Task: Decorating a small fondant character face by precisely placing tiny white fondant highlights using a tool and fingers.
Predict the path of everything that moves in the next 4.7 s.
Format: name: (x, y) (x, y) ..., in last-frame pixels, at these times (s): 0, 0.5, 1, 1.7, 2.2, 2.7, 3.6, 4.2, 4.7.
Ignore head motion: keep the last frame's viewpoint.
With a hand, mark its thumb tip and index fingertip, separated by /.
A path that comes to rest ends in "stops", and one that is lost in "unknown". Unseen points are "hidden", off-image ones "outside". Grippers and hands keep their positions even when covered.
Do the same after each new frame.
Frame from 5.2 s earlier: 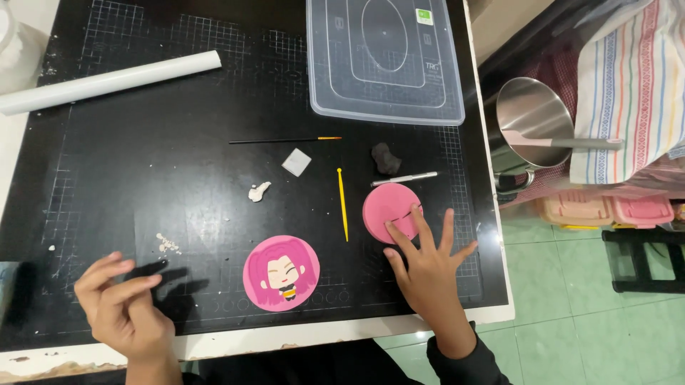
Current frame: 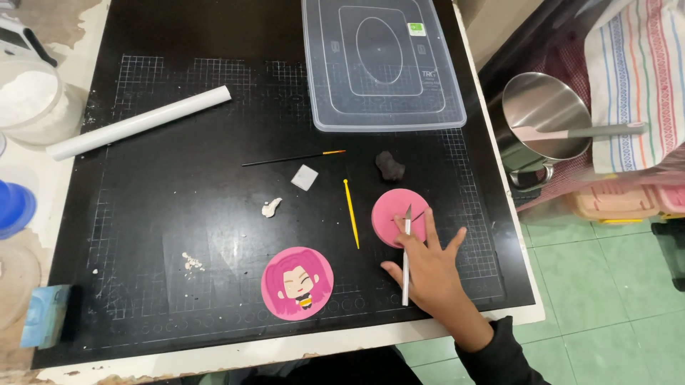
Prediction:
silver craft knife: (406, 257) (407, 265) (402, 252) (444, 276) (430, 273) (430, 275) (430, 272) (436, 268) (462, 274)
right hand: (383, 261)/(398, 243) (381, 271)/(397, 240) (379, 256)/(393, 233) (432, 259)/(424, 245) (418, 255)/(412, 242) (418, 255)/(412, 245) (417, 252)/(412, 242) (422, 254)/(415, 243) (444, 260)/(430, 257)

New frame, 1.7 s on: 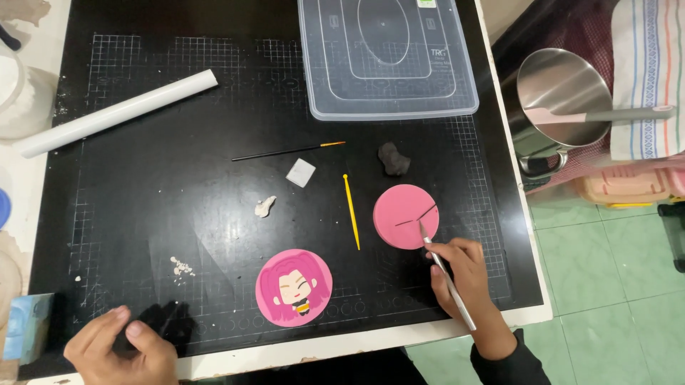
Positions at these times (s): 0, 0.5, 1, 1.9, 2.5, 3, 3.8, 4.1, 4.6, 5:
silver craft knife: (447, 278) (433, 275) (432, 276) (432, 273) (439, 267) (467, 274) (405, 181) stops
right hand: (435, 262)/(427, 247) (420, 257)/(414, 243) (421, 255)/(414, 245) (419, 253)/(414, 243) (424, 254)/(418, 243) (448, 263)/(433, 258) (441, 180)/(421, 166) (406, 255)/(400, 217) (405, 260)/(403, 221) (411, 277)/(411, 239)

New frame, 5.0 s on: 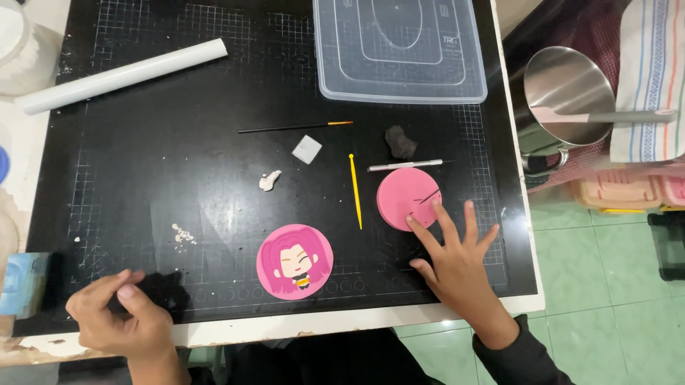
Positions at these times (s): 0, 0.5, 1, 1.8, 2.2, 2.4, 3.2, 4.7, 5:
left hand: (116, 282)/(123, 274) (118, 284)/(124, 275) (115, 287)/(123, 277) (117, 294)/(128, 281) (113, 299)/(126, 286) (113, 298)/(126, 286) (300, 319)/(270, 250) (307, 318)/(275, 270) (306, 318)/(276, 271)
right hand: (408, 258)/(410, 220) (407, 257)/(406, 215) (427, 242)/(419, 226) (410, 221)/(415, 218) (294, 267)/(297, 267) (286, 271)/(287, 269) (328, 269)/(319, 243) (315, 290)/(292, 279) (313, 286)/(291, 268)

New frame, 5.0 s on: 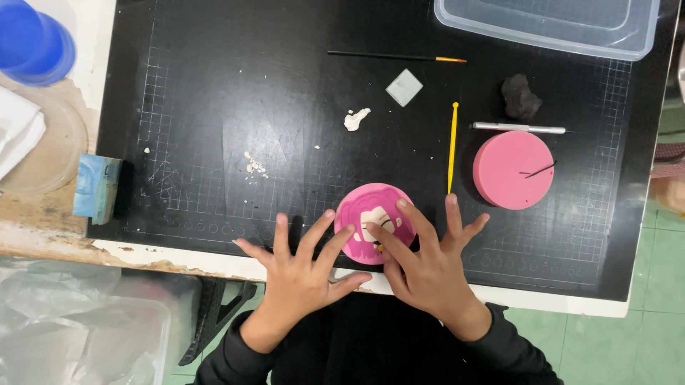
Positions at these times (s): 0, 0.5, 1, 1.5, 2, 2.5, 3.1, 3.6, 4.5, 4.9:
right hand: (388, 246)/(370, 224) (392, 246)/(374, 227) (393, 247)/(376, 228) (391, 248)/(374, 227) (387, 249)/(367, 226) (393, 249)/(374, 227) (391, 248)/(374, 227) (390, 248)/(367, 226) (400, 242)/(385, 220) (401, 245)/(392, 220)

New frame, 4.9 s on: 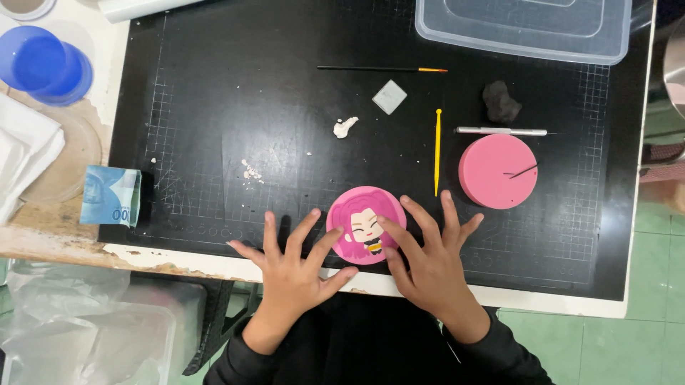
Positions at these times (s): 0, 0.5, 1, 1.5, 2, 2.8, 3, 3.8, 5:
pink fondant disc with character face: (366, 225) (389, 240) (374, 248) (368, 214) stops
small white fondant lump: (344, 127) (344, 127) (344, 127) (376, 125) (387, 167) (380, 168) (372, 160) (340, 125) (340, 125)
tiny white fondant ball: hidden hidden hidden hidden hidden hidden (397, 153) (394, 175) hidden
left hand: (361, 268)/(340, 226) (361, 266)/(349, 227) (360, 238)/(353, 188) (376, 132)/(378, 113) (399, 168)/(401, 156) (391, 163)/(394, 169) (364, 116)/(361, 112) (304, 158)/(334, 149) (305, 188)/(346, 166)
right hand: (390, 244)/(381, 220) (400, 248)/(391, 221) (414, 181)/(409, 178) (408, 144)/(404, 121) (403, 163)/(400, 155) (402, 161)/(402, 158) (407, 151)/(413, 147) (402, 178)/(392, 167) (390, 324)/(353, 265)

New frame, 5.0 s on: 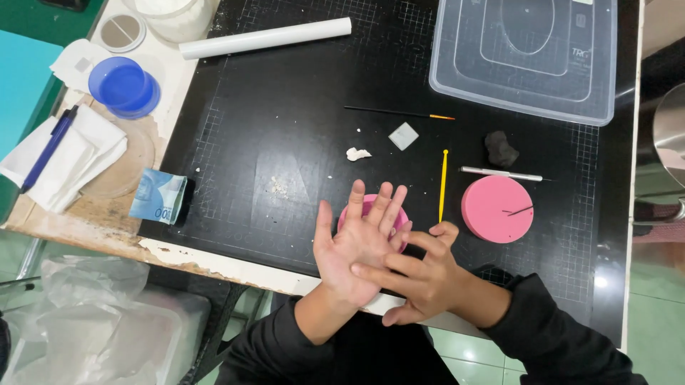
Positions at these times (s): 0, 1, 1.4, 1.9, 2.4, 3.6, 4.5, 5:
left hand: (324, 201)/(360, 186) (323, 200)/(361, 186) (340, 203)/(378, 194) (311, 206)/(343, 194) (315, 206)/(347, 194) (315, 208)/(351, 185) (317, 200)/(347, 177) (321, 199)/(352, 176)
right hand: (388, 327)/(359, 272) (375, 259)/(366, 250) (377, 259)/(377, 255) (381, 290)/(360, 261) (385, 291)/(361, 258) (400, 298)/(372, 259) (402, 310)/(371, 274) (404, 303)/(374, 267)

